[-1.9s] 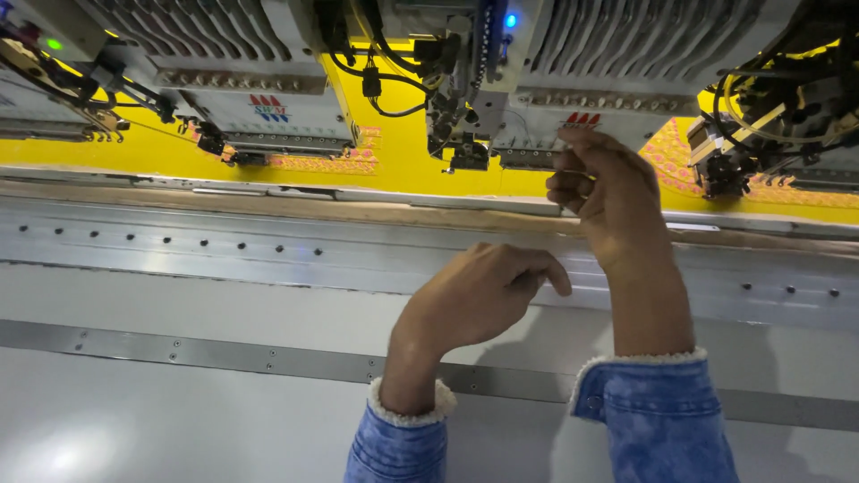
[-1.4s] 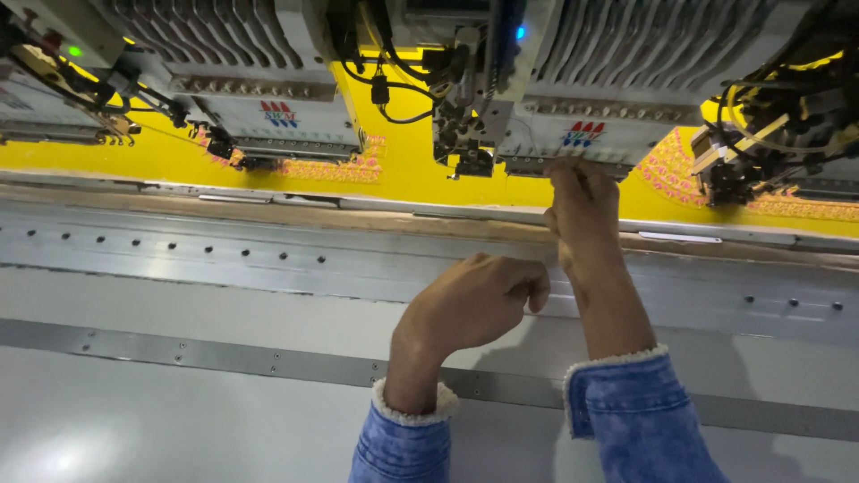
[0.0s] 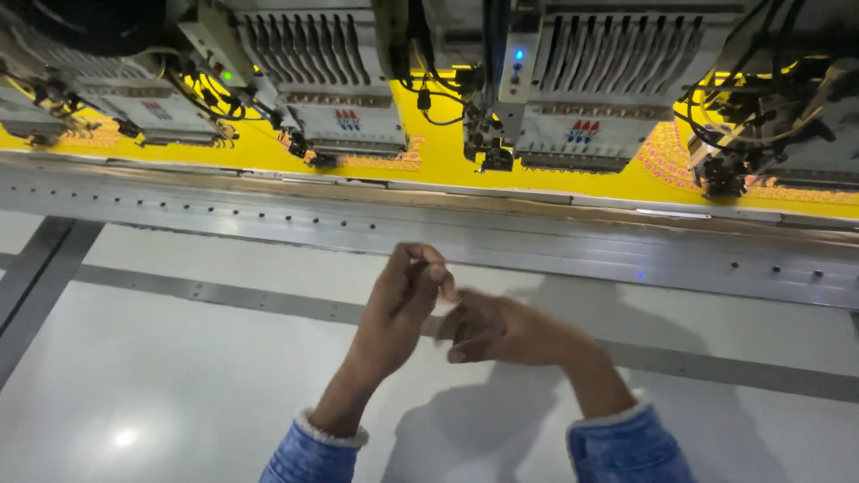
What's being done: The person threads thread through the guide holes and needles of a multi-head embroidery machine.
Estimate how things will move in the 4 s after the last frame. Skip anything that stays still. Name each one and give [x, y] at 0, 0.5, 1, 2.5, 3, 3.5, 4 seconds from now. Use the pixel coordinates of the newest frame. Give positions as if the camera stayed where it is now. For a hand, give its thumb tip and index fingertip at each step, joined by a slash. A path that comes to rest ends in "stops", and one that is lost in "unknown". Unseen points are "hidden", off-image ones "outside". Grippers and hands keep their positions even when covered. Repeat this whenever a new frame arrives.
thin embroidery thread: [446, 293] [435, 382] outside [564, 139] [565, 159] [587, 172] [588, 145]
left hand: [436, 270]/[444, 269] [396, 404]/[413, 422] outside [549, 145]/[552, 141] [564, 127]/[573, 148] [575, 176]/[584, 174] [580, 147]/[592, 137]
right hand: [459, 358]/[440, 307] [475, 377]/[464, 380] outside [568, 136]/[570, 127] [563, 211]/[553, 200] [550, 234]/[565, 129] [587, 155]/[573, 163]

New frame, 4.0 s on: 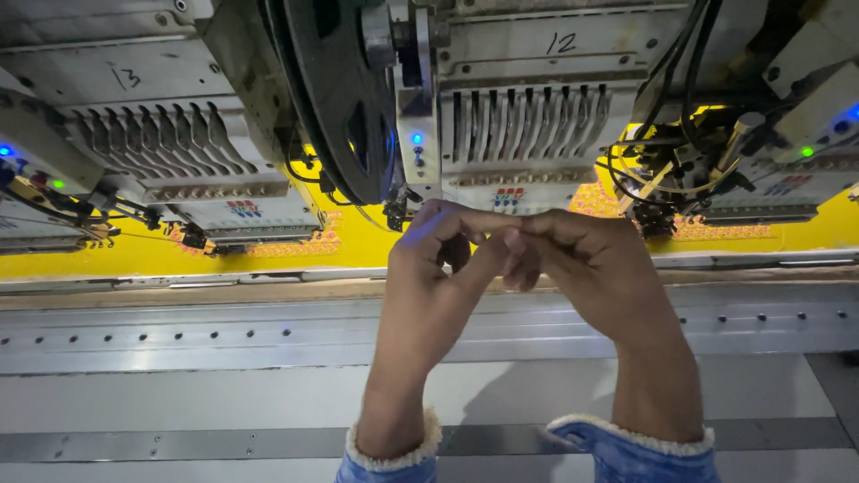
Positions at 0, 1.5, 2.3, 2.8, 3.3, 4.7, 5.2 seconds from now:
thin embroidery thread: [515, 231] [498, 175] [493, 164] [494, 165] [505, 128] [481, 251] [489, 191]
left hand: [506, 239]/[518, 226] [464, 208]/[469, 199] [463, 206]/[468, 202] [466, 208]/[469, 203] [486, 171]/[482, 139] [484, 255]/[470, 260] [479, 202]/[490, 200]
right hand: [517, 240]/[503, 247] [534, 162]/[537, 152] [521, 137]/[529, 127] [518, 135]/[531, 123] [517, 128]/[526, 116] [500, 261]/[481, 261] [499, 187]/[500, 188]

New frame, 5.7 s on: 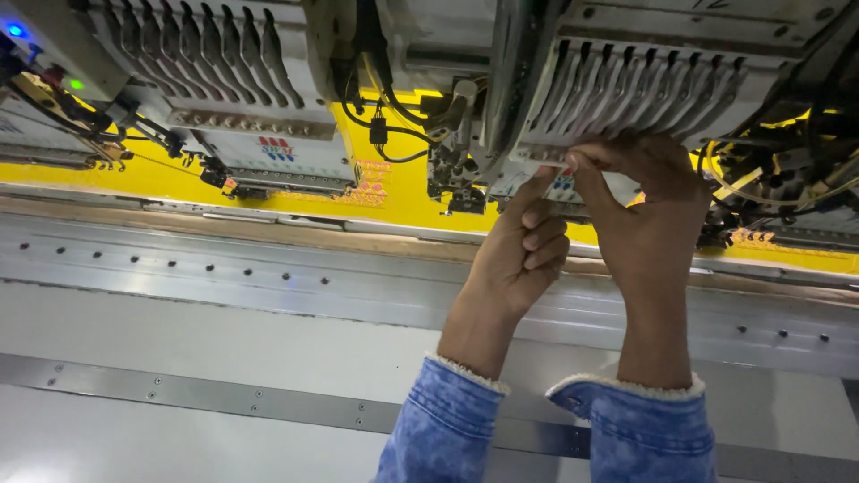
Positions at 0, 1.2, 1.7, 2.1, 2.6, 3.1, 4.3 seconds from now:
thin embroidery thread: [564, 164] [520, 230] [534, 217] [545, 207] [543, 200] [541, 198] [532, 207]
left hand: [546, 174]/[544, 185] [519, 232]/[513, 236] [523, 215]/[513, 240] [520, 216]/[512, 233] [519, 217]/[531, 218] [520, 217]/[531, 219] [531, 219]/[518, 232]
right hand: [580, 155]/[576, 158] [545, 259]/[516, 227] [553, 220]/[551, 212] [564, 201]/[565, 194] [562, 194]/[558, 185] [557, 191]/[554, 184] [537, 207]/[541, 201]

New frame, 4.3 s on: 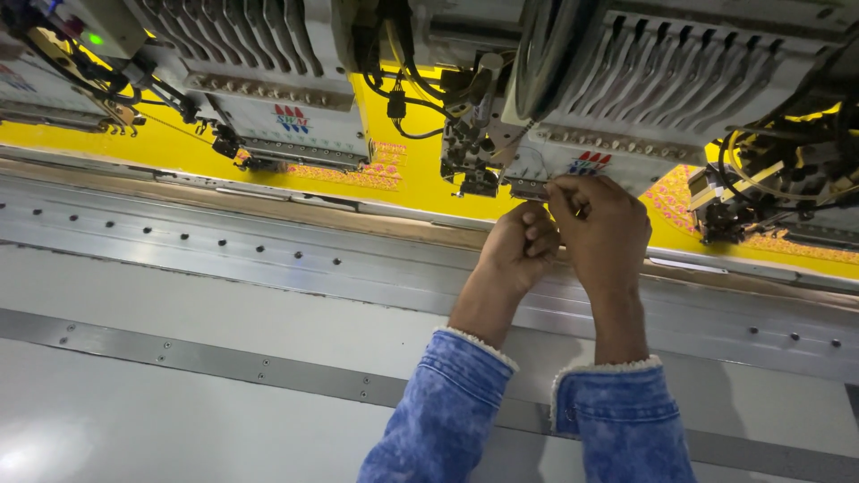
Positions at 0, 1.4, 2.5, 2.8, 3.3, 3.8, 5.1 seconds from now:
thin embroidery thread: [545, 192] [517, 220] [516, 214] [516, 212] [517, 212] [522, 212] [528, 203]
left hand: [542, 205]/[529, 217] [495, 212]/[492, 208] [499, 209]/[489, 205] [498, 207]/[489, 204] [497, 207]/[488, 204] [496, 214]/[489, 207] [498, 219]/[499, 214]
right hand: [550, 192]/[555, 186] [537, 218]/[534, 217] [533, 218]/[528, 214] [534, 216]/[530, 211] [531, 216]/[528, 208] [533, 214]/[536, 212] [534, 202]/[554, 233]

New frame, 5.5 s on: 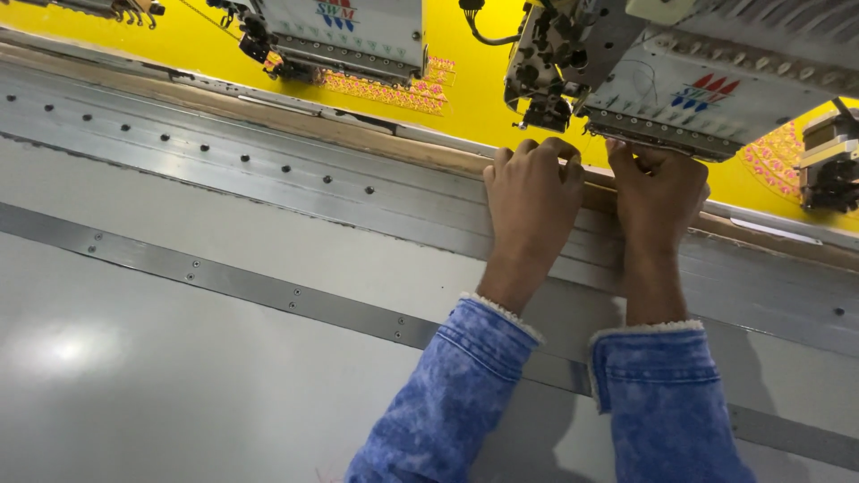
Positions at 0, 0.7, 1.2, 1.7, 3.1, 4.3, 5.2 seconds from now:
thin embroidery thread: [603, 144] [598, 155] [607, 145] [614, 149] [603, 150] [598, 146] [588, 159]
left hand: [579, 160]/[572, 152] [593, 157]/[594, 162] [598, 139]/[615, 147] [596, 148]/[607, 151] [599, 144]/[588, 135] [572, 138]/[570, 143] [546, 164]/[551, 163]
right hand: [614, 143]/[625, 176] [621, 161]/[620, 177] [634, 158]/[625, 177] [627, 155]/[621, 156] [628, 163]/[623, 150] [624, 164]/[612, 150] [614, 153]/[620, 181]

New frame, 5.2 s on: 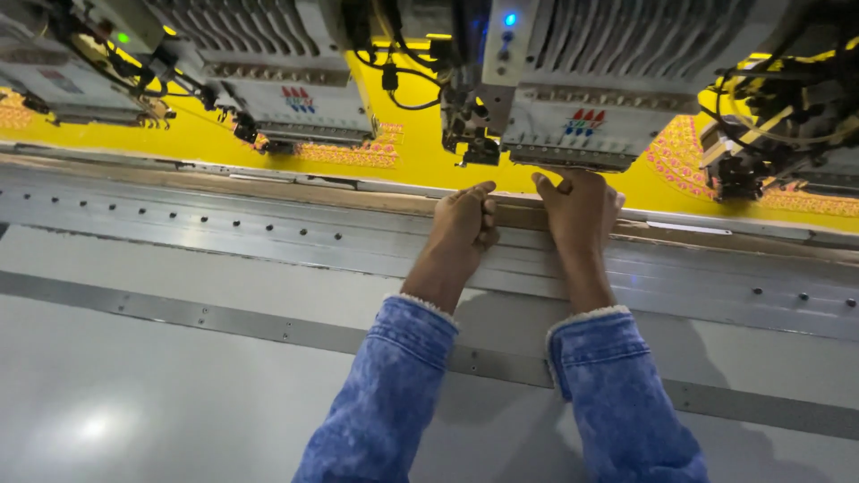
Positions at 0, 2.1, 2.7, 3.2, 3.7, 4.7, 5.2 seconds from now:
thin embroidery thread: [517, 180] [547, 169] [541, 174] [547, 172] [531, 183] [515, 216] [539, 133]
left hand: [480, 189]/[490, 187] [537, 164]/[546, 165] [524, 197]/[523, 199] [535, 188]/[524, 195] [517, 183]/[519, 187] [491, 211]/[497, 213] [519, 163]/[530, 160]
right hand: [539, 173]/[547, 195] [552, 184]/[548, 170] [548, 173]/[546, 181] [549, 185]/[545, 181] [550, 180]/[544, 176] [534, 231]/[528, 229] [555, 129]/[559, 112]

